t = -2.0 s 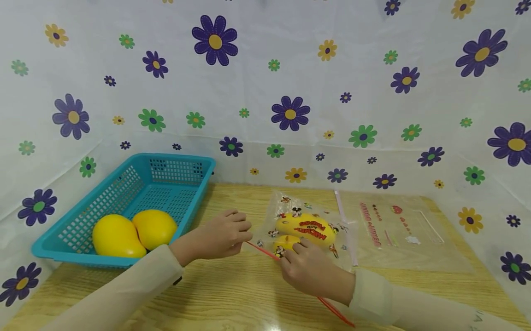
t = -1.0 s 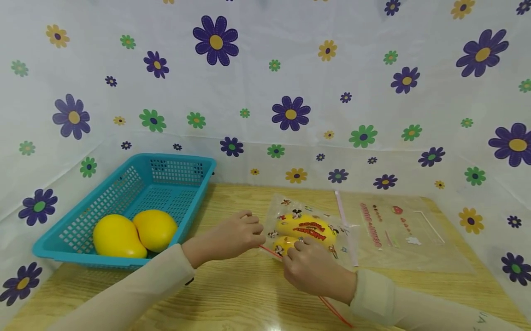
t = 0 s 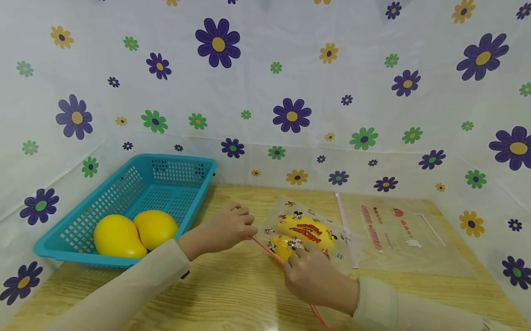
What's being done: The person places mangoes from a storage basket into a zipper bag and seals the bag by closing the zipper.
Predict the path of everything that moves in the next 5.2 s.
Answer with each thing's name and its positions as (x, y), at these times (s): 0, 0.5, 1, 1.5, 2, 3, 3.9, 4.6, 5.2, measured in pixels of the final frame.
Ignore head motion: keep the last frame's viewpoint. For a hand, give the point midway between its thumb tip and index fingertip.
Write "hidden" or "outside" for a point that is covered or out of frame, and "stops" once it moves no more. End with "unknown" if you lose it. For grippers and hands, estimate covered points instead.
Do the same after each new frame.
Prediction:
cartoon-print zipper bag with red seal, containing two mangoes: (304, 237) (302, 239) (300, 241) (296, 242) (294, 245) (280, 251) (276, 231) (262, 214) (261, 212)
left hand: (244, 232) (242, 229) (240, 225) (239, 219) (234, 219) (218, 243) (248, 243) (237, 226) (236, 227)
right hand: (284, 267) (288, 272) (292, 277) (292, 283) (290, 294) (300, 240) (283, 214) (270, 200) (268, 195)

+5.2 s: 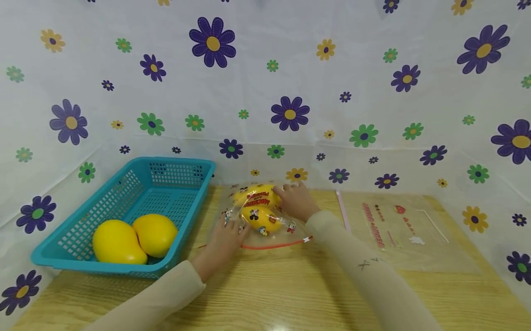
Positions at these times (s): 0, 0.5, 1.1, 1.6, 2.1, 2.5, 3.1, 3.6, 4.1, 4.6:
clear zipper bag with pink seal: (401, 229) (401, 229) (401, 229) (401, 229) (401, 229) (402, 229) (406, 231) (406, 234) (394, 243) (390, 246)
left hand: (236, 229) (234, 240) (257, 247) (263, 248) (277, 234) (291, 246) (294, 244) (296, 236) (310, 223) (321, 222)
right hand: (267, 195) (272, 200) (289, 199) (313, 199) (334, 215) (335, 218) (339, 223) (349, 226) (342, 236) (336, 238)

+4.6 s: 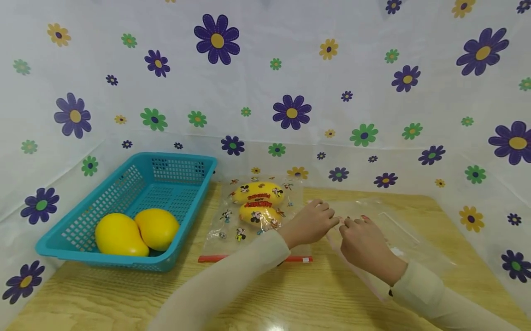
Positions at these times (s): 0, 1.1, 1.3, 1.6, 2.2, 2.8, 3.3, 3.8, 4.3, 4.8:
clear zipper bag with pink seal: (388, 243) (377, 232) (377, 230) (376, 229) (366, 230) (369, 241) (369, 259) (374, 251) (377, 259) (374, 267)
left hand: (321, 219) (315, 209) (315, 210) (314, 207) (309, 199) (315, 209) (318, 215) (309, 240) (304, 234) (288, 234)
right hand: (336, 234) (338, 223) (342, 226) (340, 225) (336, 235) (327, 236) (326, 245) (332, 225) (326, 241) (332, 247)

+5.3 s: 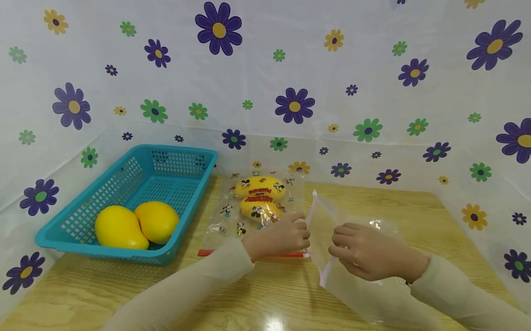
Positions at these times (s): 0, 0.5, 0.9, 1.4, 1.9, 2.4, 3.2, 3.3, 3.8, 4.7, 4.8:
left hand: (292, 236) (291, 252) (293, 248) (294, 249) (295, 253) (292, 251) (301, 275) (301, 277) (300, 277) (298, 264) (294, 260)
right hand: (324, 249) (326, 236) (328, 238) (324, 250) (321, 254) (320, 258) (324, 247) (325, 245) (326, 250) stops

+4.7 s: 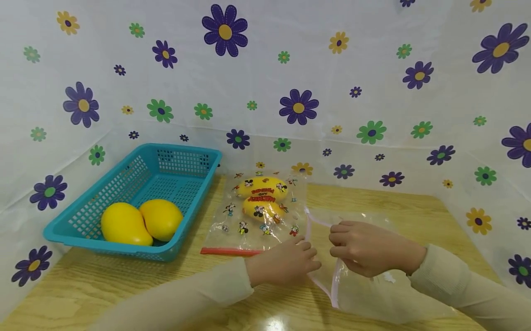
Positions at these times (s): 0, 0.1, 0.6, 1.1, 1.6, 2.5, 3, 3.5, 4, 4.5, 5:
yellow mango: (162, 219) (162, 219) (162, 219) (162, 219) (162, 219) (162, 219) (165, 220) (170, 215) (176, 208) stops
left hand: (300, 264) (296, 260) (281, 235) (234, 194) (192, 173) (173, 203) (166, 215) (173, 210) (184, 197) (175, 190) (174, 197)
right hand: (330, 250) (330, 249) (331, 247) (328, 247) (325, 251) (324, 252) (323, 252) stops

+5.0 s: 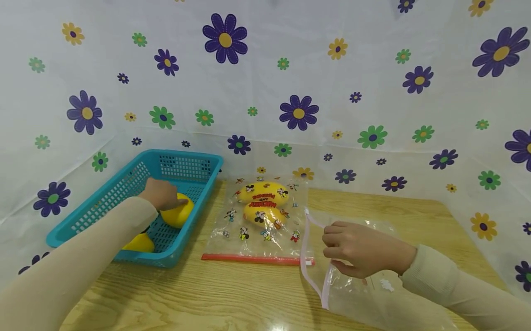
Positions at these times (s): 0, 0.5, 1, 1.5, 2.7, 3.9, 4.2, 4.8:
yellow mango: (176, 211) (174, 207) (174, 208) (176, 207) (177, 206) (178, 201) (176, 194) (173, 188)
left hand: (174, 202) (176, 201) (176, 201) (178, 202) (176, 206) (175, 201) (173, 195) (169, 191)

